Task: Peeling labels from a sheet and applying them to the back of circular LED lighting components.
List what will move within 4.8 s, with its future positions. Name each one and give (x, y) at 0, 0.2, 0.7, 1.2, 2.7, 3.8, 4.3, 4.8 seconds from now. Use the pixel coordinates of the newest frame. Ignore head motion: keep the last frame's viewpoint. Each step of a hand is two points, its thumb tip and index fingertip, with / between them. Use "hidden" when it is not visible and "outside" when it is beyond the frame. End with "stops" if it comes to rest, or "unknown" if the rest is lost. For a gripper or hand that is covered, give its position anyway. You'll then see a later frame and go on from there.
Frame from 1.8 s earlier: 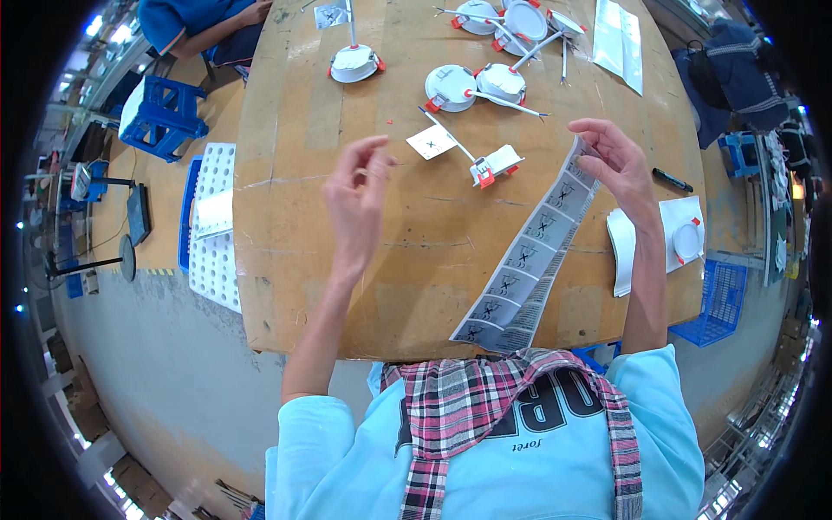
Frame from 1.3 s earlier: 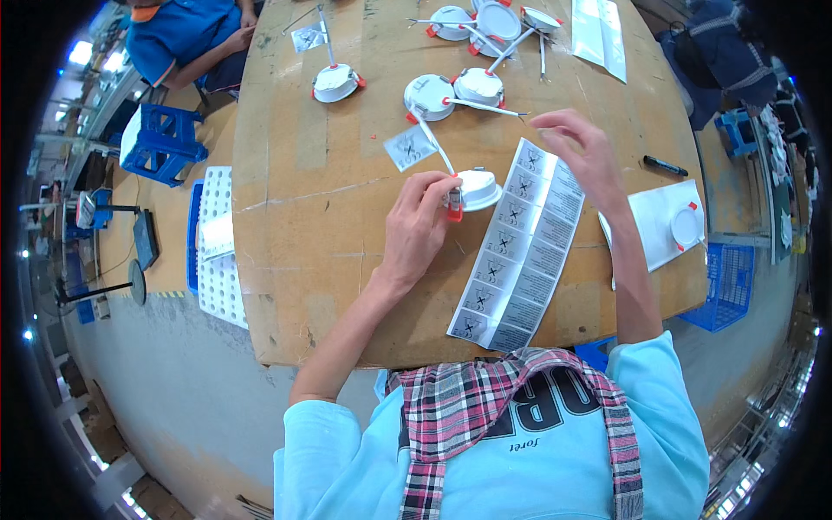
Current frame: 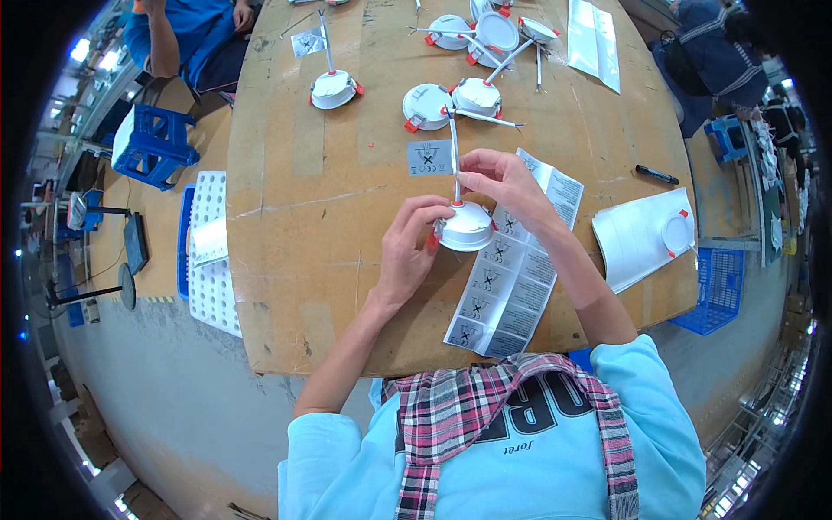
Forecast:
round white LED light with cable: (464, 227) (414, 230) (398, 231) (408, 221) (367, 30) stops
round white LED light with cable: (426, 107) (426, 107) (426, 107) (426, 107) (426, 107) (427, 210) (412, 211) (412, 211)
left hand: (440, 229)/(451, 212) (424, 223)/(413, 199) (417, 249)/(406, 213) (415, 215)/(399, 200) (308, 63)/(278, 57) (449, 225)/(413, 186) (446, 229)/(403, 186) (515, 174)/(493, 142)
right hand: (462, 172)/(453, 171) (478, 154)/(461, 158) (478, 156)/(460, 154) (450, 192)/(440, 189) (476, 176)/(473, 161) (467, 117)/(450, 133) (522, 123)/(520, 113) (536, 171)/(534, 155)

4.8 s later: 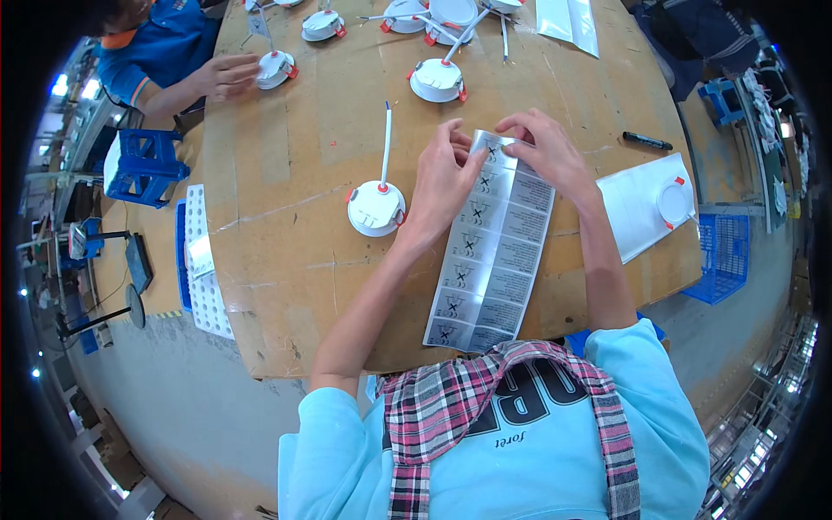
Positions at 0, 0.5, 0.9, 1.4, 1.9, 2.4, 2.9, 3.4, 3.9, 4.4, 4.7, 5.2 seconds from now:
long sheet of silver labels: (491, 244) (487, 234) (483, 235) (485, 234) (472, 245) (473, 253) (505, 237) (508, 203) stops
silver printed label: (511, 152) (499, 152) (493, 154) (489, 147) (477, 147) (485, 153) (512, 133) (678, 145) (514, 163) (439, 172) (426, 176) (433, 162)
left hand: (486, 154)/(460, 124) (462, 139)/(467, 139) (449, 132)/(455, 135) (447, 126)/(450, 134) (464, 141)/(457, 143) (471, 153)/(460, 155) (451, 136)/(445, 140) (457, 142)/(445, 121) (503, 236)/(464, 181) (413, 177)/(409, 185) (399, 184)/(398, 185) (397, 190)/(385, 178)
right hand: (510, 148)/(507, 132) (474, 131)/(469, 127) (466, 130)/(458, 123) (477, 114)/(470, 95) (480, 151)/(467, 144) (490, 159)/(484, 162) (564, 137)/(540, 134) (711, 139)/(691, 106) (521, 140)/(504, 150) (462, 156)/(458, 145) (466, 155)/(464, 153) (452, 162)/(452, 162)

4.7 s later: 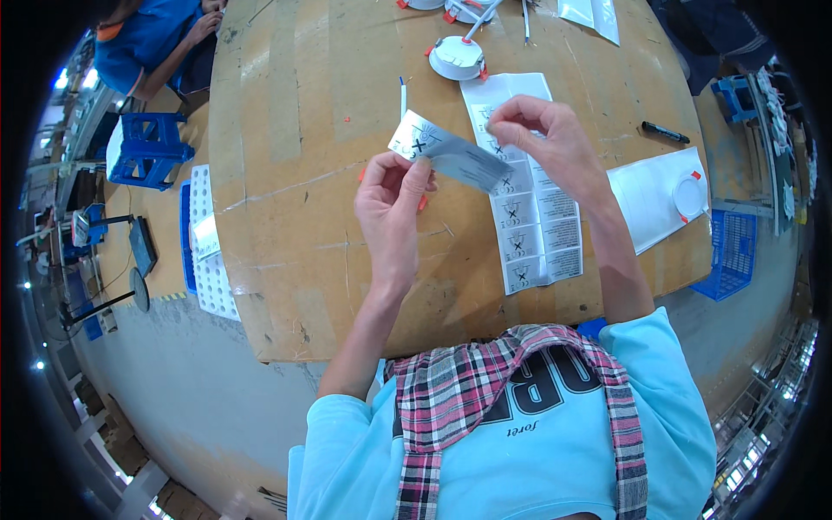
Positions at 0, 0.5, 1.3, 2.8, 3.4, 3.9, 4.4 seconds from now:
silver printed label: (449, 153) (454, 140) (465, 179) (419, 150) stops
left hand: (421, 161)/(419, 162) (419, 167)/(406, 155) (373, 150)/(367, 140) (404, 146)/(403, 149) (400, 140)/(401, 141) stops
right hand: (490, 133)/(487, 131) (476, 140)/(475, 140) (480, 163)/(481, 158) (434, 143)/(433, 129) (431, 136)/(424, 129) stops

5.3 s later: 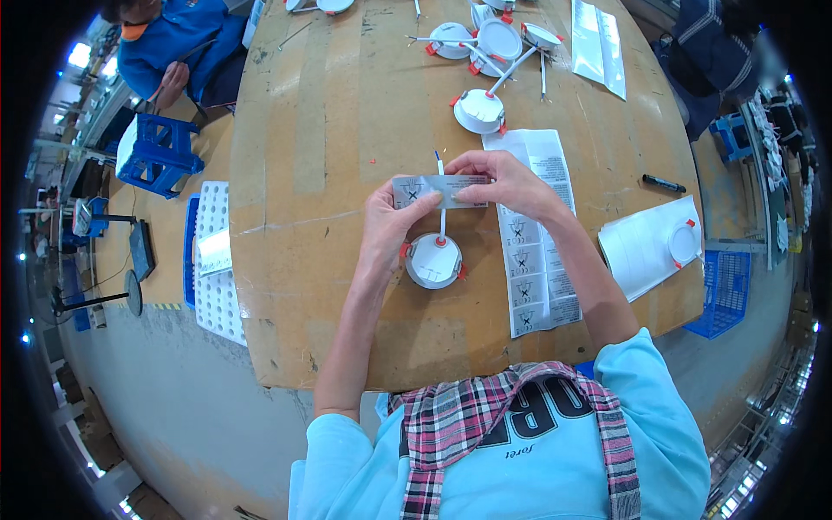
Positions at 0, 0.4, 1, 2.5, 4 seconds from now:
round white LED light with cable: (433, 260) (433, 260) (429, 262) (422, 259) (461, 255)
silver printed label: (441, 192) (443, 196) (444, 196) (447, 191) (460, 194)
left hand: (435, 196)/(430, 188) (431, 189)/(434, 186) (431, 184)/(436, 185) (448, 235)/(437, 230) (471, 229)/(462, 229)
right hand: (459, 199)/(447, 176) (454, 192)/(447, 184) (456, 192)/(450, 185) (468, 178)/(461, 179) (471, 171)/(473, 160)

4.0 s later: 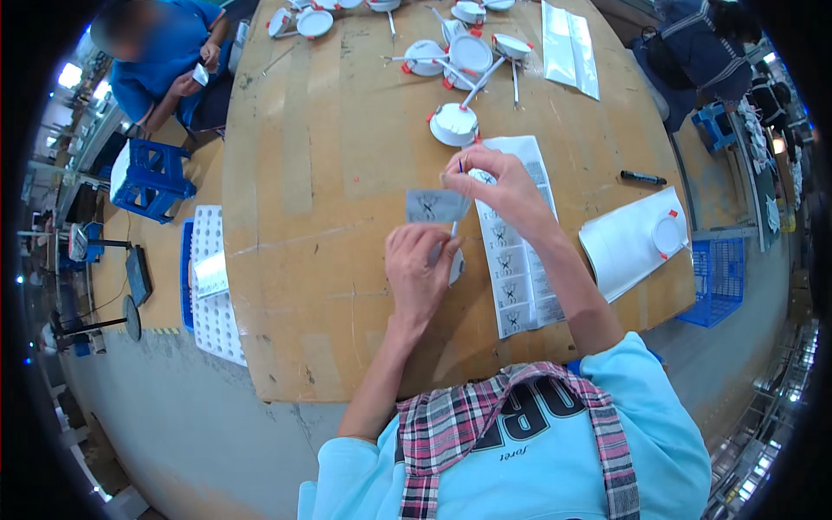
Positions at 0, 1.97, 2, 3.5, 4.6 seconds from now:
right hand: (448, 182)/(451, 172) (456, 185)/(467, 183) (456, 185)/(468, 183) (451, 209)/(461, 212) (450, 216)/(453, 214)

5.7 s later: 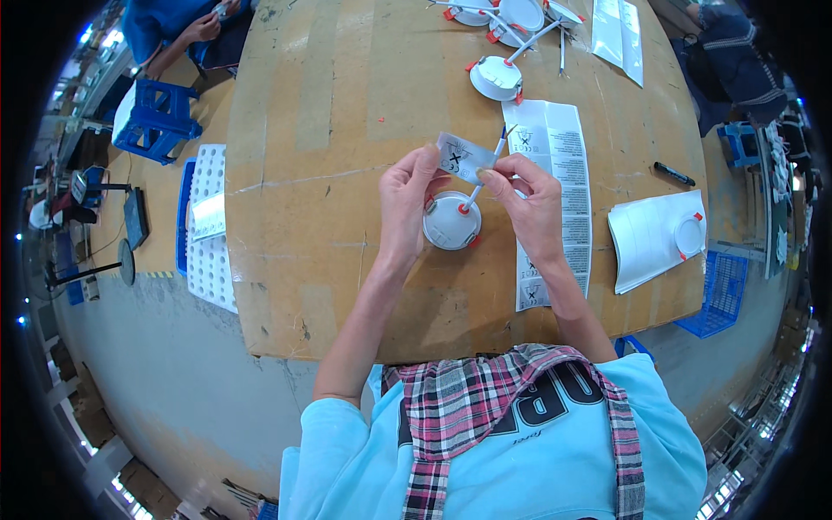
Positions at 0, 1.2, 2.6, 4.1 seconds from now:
silver printed label: (464, 159) (462, 152) (471, 143) (471, 147)
left hand: (429, 148)/(448, 150) (413, 128)/(444, 138) (450, 157)/(463, 157) (453, 152)/(460, 145)
right hand: (482, 175)/(484, 175) (487, 145)/(484, 152) (456, 136)/(447, 121) (474, 146)/(468, 141)

